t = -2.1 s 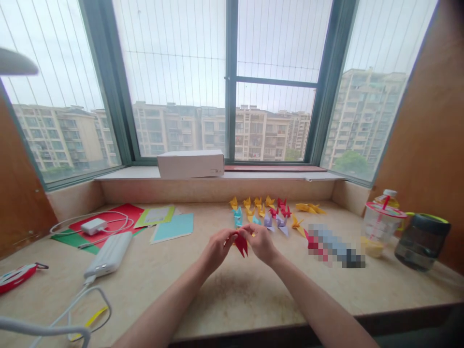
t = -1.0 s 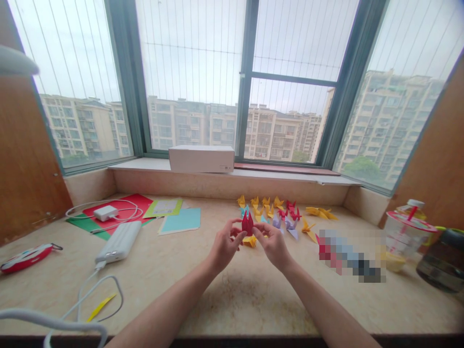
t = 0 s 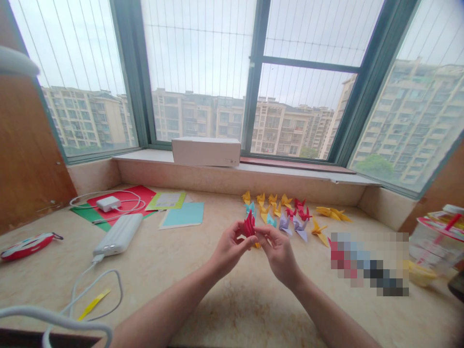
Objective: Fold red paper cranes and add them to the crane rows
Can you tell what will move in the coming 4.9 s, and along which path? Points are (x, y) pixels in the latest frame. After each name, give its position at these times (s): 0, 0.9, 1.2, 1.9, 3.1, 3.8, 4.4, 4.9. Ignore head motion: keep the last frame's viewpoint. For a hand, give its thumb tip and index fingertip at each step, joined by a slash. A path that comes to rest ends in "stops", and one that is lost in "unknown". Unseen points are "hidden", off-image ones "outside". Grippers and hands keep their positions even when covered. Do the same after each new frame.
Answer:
red paper crane: (249, 227) (253, 227) (254, 225) (257, 223) (257, 225) (259, 234) (258, 227) (257, 229)
left hand: (258, 238)/(254, 234) (255, 234)/(256, 230) (256, 234)/(257, 232) (256, 234)/(252, 224) (255, 236)/(257, 235) (254, 238)/(256, 238) (258, 236)/(255, 228) (258, 236)/(258, 236)
right hand: (256, 236)/(251, 233) (261, 230)/(256, 226) (256, 234)/(256, 227) (261, 232)/(262, 226) (262, 238)/(260, 236) (266, 242)/(259, 242) (261, 236)/(268, 226) (261, 234)/(261, 223)

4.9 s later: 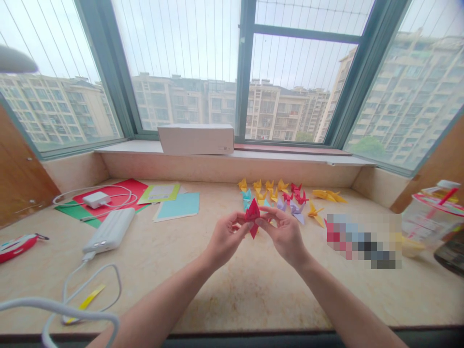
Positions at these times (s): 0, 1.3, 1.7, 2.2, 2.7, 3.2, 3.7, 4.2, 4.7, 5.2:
red paper crane: (253, 216) (252, 215) (252, 215) (254, 216) (254, 212) (253, 214) (252, 216) (254, 219) (255, 226) (252, 218)
left hand: (254, 222)/(254, 222) (253, 222)/(252, 224) (253, 221)/(245, 206) (255, 227)/(248, 208) (251, 222)/(250, 216) (252, 225)/(252, 226) (255, 222)/(247, 210) (255, 222)/(253, 211) (254, 219)/(254, 210) (254, 221)/(256, 221)
right hand: (257, 220)/(257, 209) (258, 219)/(257, 219) (255, 220)/(257, 212) (258, 217)/(260, 208) (258, 221)/(259, 209) (257, 223)/(254, 223) (254, 220)/(255, 207) (256, 219)/(253, 216) (257, 217)/(256, 217) (261, 214)/(260, 214)

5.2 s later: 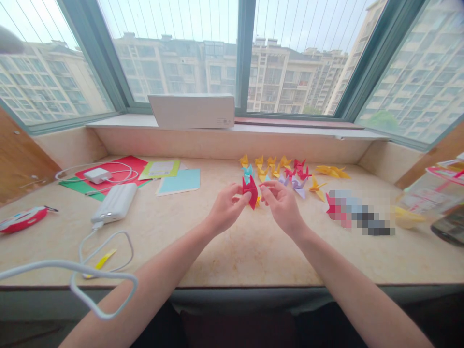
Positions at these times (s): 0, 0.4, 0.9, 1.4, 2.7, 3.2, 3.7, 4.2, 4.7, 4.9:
left hand: (253, 194)/(255, 194) (258, 203)/(254, 202) (258, 198)/(258, 199) (256, 198)/(257, 199) (256, 195)/(257, 202) (256, 194)/(258, 207) (255, 194)/(258, 208) (259, 197)/(257, 207) (257, 199)/(255, 204) (255, 198)/(254, 201)
right hand: (261, 187)/(260, 188) (260, 189)/(260, 191) (259, 190)/(258, 192) (257, 190)/(255, 186) (258, 193)/(255, 195) (257, 196)/(251, 192) (258, 197)/(251, 196) (259, 197)/(255, 199) (256, 194)/(252, 196) (255, 195)/(252, 196)

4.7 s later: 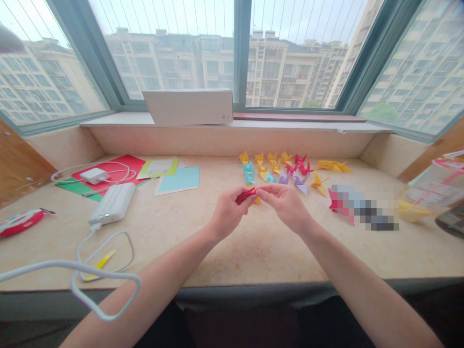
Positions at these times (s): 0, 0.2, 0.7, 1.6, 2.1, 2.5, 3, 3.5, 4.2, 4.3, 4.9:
left hand: (258, 196)/(256, 202) (256, 196)/(255, 199) (257, 194)/(255, 194) (248, 185)/(250, 202) (254, 189)/(256, 197) (257, 193)/(254, 194) (256, 193)/(253, 194) (256, 192)/(253, 194) stops
right hand: (257, 191)/(253, 194) (256, 192)/(252, 194) (258, 189)/(255, 191) (259, 193)/(256, 179) (264, 193)/(262, 193) (265, 193)/(260, 193) (262, 194)/(260, 195) (259, 192)/(258, 190) (260, 191)/(258, 192) (261, 190)/(259, 191) (258, 192)/(254, 195)

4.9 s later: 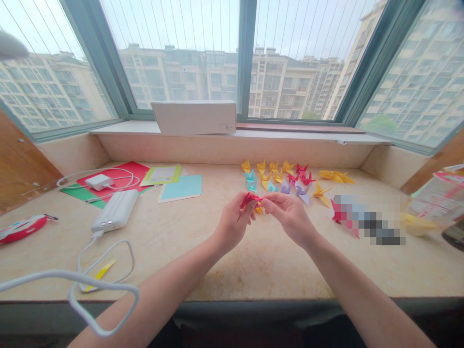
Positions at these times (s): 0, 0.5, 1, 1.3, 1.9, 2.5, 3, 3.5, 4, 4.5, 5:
red paper crane: (251, 199) (255, 203) (258, 204) (258, 206) (249, 202) (247, 202) (247, 203) (244, 202) (245, 203) (245, 202) (248, 204)
right hand: (262, 202)/(257, 204) (266, 201)/(266, 213) (267, 202)/(265, 213) (264, 208)/(264, 216) (261, 204)/(260, 205) (262, 204)/(260, 202) (263, 204)/(260, 201) (266, 200)/(262, 197) (262, 204)/(260, 208) (261, 207)/(259, 206) (264, 203)/(263, 207)

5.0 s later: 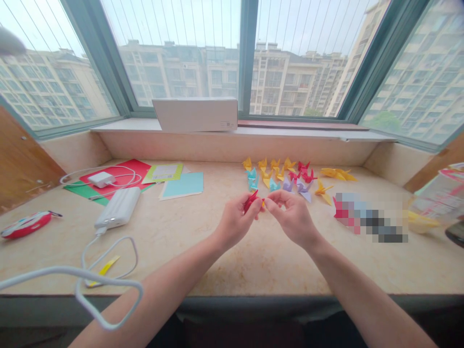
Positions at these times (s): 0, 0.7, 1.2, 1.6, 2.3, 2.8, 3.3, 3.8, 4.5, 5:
red paper crane: (250, 201) (265, 210) (265, 207) (262, 203) (259, 205) (258, 205) (262, 195) (263, 194) (265, 193) (265, 190)
left hand: (263, 200)/(262, 208) (266, 204)/(264, 223) (266, 203)/(268, 208) (261, 199)/(261, 207) (258, 197)/(258, 208) (259, 196)/(257, 207) (259, 199)/(256, 202) (260, 196)/(258, 201) (251, 190)/(251, 184) (246, 186)/(245, 181)
right hand: (266, 200)/(265, 204) (266, 202)/(263, 203) (270, 195)/(268, 203) (270, 193)/(264, 202) (264, 203)/(262, 207) (263, 206)/(256, 202) (269, 194)/(261, 195) (266, 196)/(255, 201) (282, 188)/(279, 179) (286, 185)/(285, 179)

